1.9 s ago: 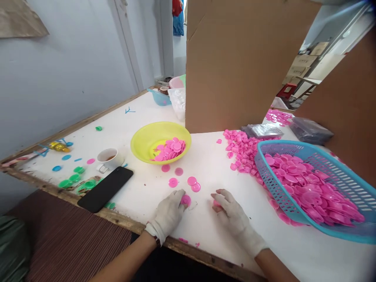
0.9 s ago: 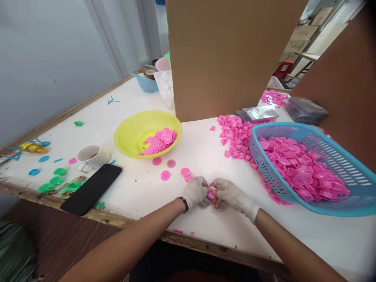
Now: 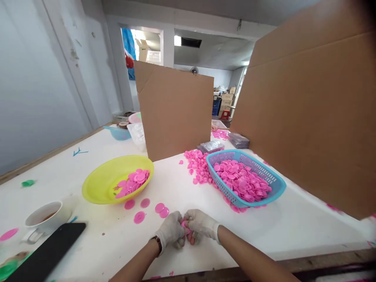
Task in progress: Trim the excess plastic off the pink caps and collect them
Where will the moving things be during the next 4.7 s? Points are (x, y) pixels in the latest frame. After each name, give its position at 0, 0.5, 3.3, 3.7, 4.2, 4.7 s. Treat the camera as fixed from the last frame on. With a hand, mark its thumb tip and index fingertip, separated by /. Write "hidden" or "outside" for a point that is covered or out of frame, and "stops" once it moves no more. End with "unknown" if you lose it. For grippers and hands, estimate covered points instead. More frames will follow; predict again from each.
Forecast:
pink plastic cap: hidden hidden hidden (181, 241) (176, 249) (175, 254)
pink plastic cap: hidden hidden hidden (208, 241) (207, 246) (208, 265)
left hand: (189, 233)/(185, 227) (187, 201)/(187, 200) unknown
right hand: (184, 229)/(183, 228) (208, 190)/(206, 183) (193, 228)/(191, 206) (226, 225)/(222, 223) (217, 248)/(215, 253) (214, 239)/(208, 235)

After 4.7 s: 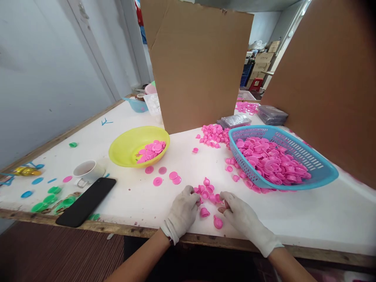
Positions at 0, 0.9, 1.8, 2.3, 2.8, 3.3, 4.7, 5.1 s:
pink plastic cap: (222, 204) (223, 221) stops
pink plastic cap: hidden (195, 191) (189, 209) stops
pink plastic cap: hidden hidden (209, 192) (208, 202) stops
pink plastic cap: hidden hidden hidden hidden (211, 187) (212, 196) stops
left hand: (195, 202)/(198, 205) (194, 192)/(195, 191) (184, 177)/(186, 181) (194, 196)/(195, 192) (184, 170)/(188, 167) (187, 173)/(190, 174) (180, 189)/(184, 188) (177, 180)/(179, 180)
right hand: (226, 208)/(220, 203) (214, 199)/(216, 202) (212, 193)/(212, 192) (212, 183)/(203, 181) (215, 189)/(213, 192) (212, 186)/(208, 189) (224, 198)/(215, 190) (228, 190)/(224, 188)

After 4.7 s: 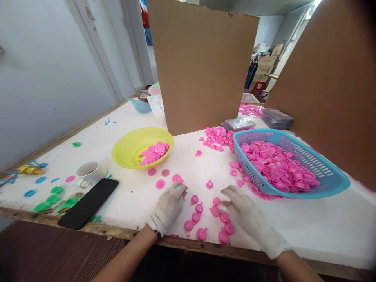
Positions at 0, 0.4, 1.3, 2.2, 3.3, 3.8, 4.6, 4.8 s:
pink plastic cap: (210, 185) (210, 185) (210, 185) (210, 185) (211, 185) (211, 172) hidden hidden
pink plastic cap: hidden (231, 190) (225, 203) stops
pink plastic cap: hidden hidden hidden hidden hidden hidden (195, 169) (196, 177)
pink plastic disc: hidden hidden (175, 181) (203, 183) (210, 184) (211, 171) hidden hidden
left hand: (184, 192)/(188, 192) (180, 182)/(182, 182) (175, 180)/(175, 179) (202, 182)/(201, 182) unknown
right hand: (229, 203)/(220, 195) (233, 194)/(229, 192) (234, 185)/(230, 186) (230, 187)/(222, 181) (208, 184)/(210, 182) (215, 175)/(217, 174) (198, 169)/(195, 171) (198, 176)/(197, 178)

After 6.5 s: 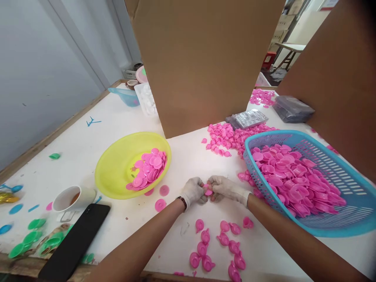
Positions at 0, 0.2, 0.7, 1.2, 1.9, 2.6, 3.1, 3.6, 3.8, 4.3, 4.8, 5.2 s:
pink plastic cap: (206, 237) (206, 237) (206, 237) (206, 237) (206, 237) (206, 237) (206, 237) (206, 237) (206, 237) (205, 216) (204, 211) (235, 178)
pink plastic cap: (200, 225) (200, 225) (200, 225) (200, 225) (200, 215) (202, 214) (204, 202) hidden hidden hidden hidden hidden
pink plastic disc: (164, 190) (164, 190) (164, 190) (172, 194) (205, 212) (201, 212) (203, 203) hidden hidden hidden hidden hidden
pink plastic disc: (160, 205) (160, 205) (160, 205) (160, 205) (160, 205) (160, 205) (160, 205) (195, 215) (212, 208) (204, 212) (204, 209) (235, 178)
left hand: (209, 188)/(206, 186) (210, 190)/(206, 187) (205, 192)/(203, 185) (171, 197)/(173, 195) (197, 219)/(199, 221) (202, 216)/(198, 211) (190, 213)/(190, 204) (200, 229)/(197, 221) (211, 235)/(207, 225) (202, 214)/(202, 217) (206, 215)/(203, 209) (166, 204)/(167, 195)
right hand: (205, 187)/(207, 187) (205, 188)/(207, 187) (207, 188)/(209, 187) (216, 213)/(212, 212) (211, 212)/(204, 208) (200, 213)/(198, 210) (210, 203)/(211, 200) (204, 229)/(196, 234) (220, 215)/(212, 215) (205, 215)/(204, 214) (204, 211)/(203, 208) (236, 193)/(234, 188)

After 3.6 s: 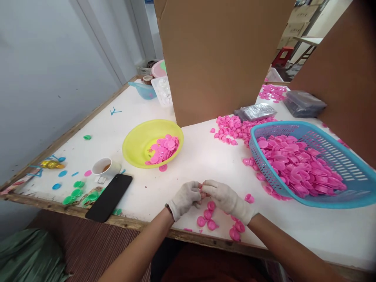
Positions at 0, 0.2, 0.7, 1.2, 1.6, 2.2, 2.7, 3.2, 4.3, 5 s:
pink plastic cap: (201, 222) (201, 222) (201, 222) (201, 222) (201, 222) (201, 222) (201, 222) (201, 222) (202, 214) hidden
pink plastic cap: (207, 214) (207, 214) (207, 214) (207, 214) (207, 214) (207, 214) (207, 214) (207, 214) (207, 214) (211, 195)
pink plastic cap: (211, 206) (210, 206) (210, 192) (209, 189) (238, 159) hidden hidden hidden hidden hidden
pink plastic cap: (227, 199) (227, 199) (227, 199) (227, 199) (227, 199) (209, 185) (210, 184) (210, 186) hidden hidden
pink plastic disc: (201, 188) (217, 184) (209, 189) (209, 187) (238, 158) hidden hidden hidden hidden hidden
pink plastic disc: (163, 168) (163, 168) (163, 168) (163, 168) (161, 166) (184, 176) (208, 181) (209, 183) hidden hidden
left hand: (205, 194)/(203, 190) (214, 200)/(211, 195) (208, 187)/(207, 190) (211, 189)/(209, 185) (177, 177)/(178, 170) (185, 177)/(185, 177) (209, 182)/(208, 183) (209, 187)/(207, 183) (204, 217)/(204, 214) (212, 197)/(212, 194)
right hand: (209, 195)/(202, 198) (223, 186)/(216, 186) (210, 188)/(209, 188) (209, 186)/(209, 184) (238, 168)/(237, 165) (215, 183)/(209, 185) (210, 183)/(211, 183) (210, 185)/(209, 181) (246, 158)/(239, 156) (225, 160)/(222, 156)

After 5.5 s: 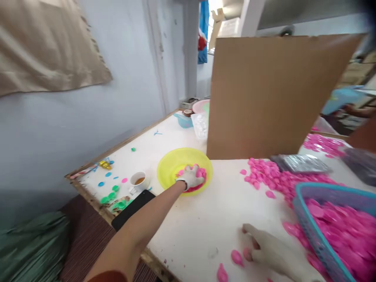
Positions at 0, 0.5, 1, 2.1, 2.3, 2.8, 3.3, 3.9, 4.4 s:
handful of pink discs: (199, 175) (193, 173) (225, 204) (208, 207) stops
pink plastic disc: hidden hidden hidden (233, 225) (259, 235) (246, 236) (245, 239) hidden hidden
pink plastic cap: hidden hidden hidden (238, 252) (248, 247) (246, 244) (246, 246) hidden hidden
pink plastic cap: hidden hidden hidden hidden hidden (240, 261) (240, 261) (240, 259) (230, 242)
pink plastic disc: hidden hidden hidden hidden hidden hidden hidden (219, 215) (231, 218)
left hand: (204, 179)/(197, 166) (197, 174)/(194, 166) (230, 218)/(226, 198) (239, 255)/(241, 257) (248, 250)/(246, 245) (245, 240)/(244, 235) (244, 245)/(243, 234) (242, 264)/(241, 255) (225, 234)/(227, 239)

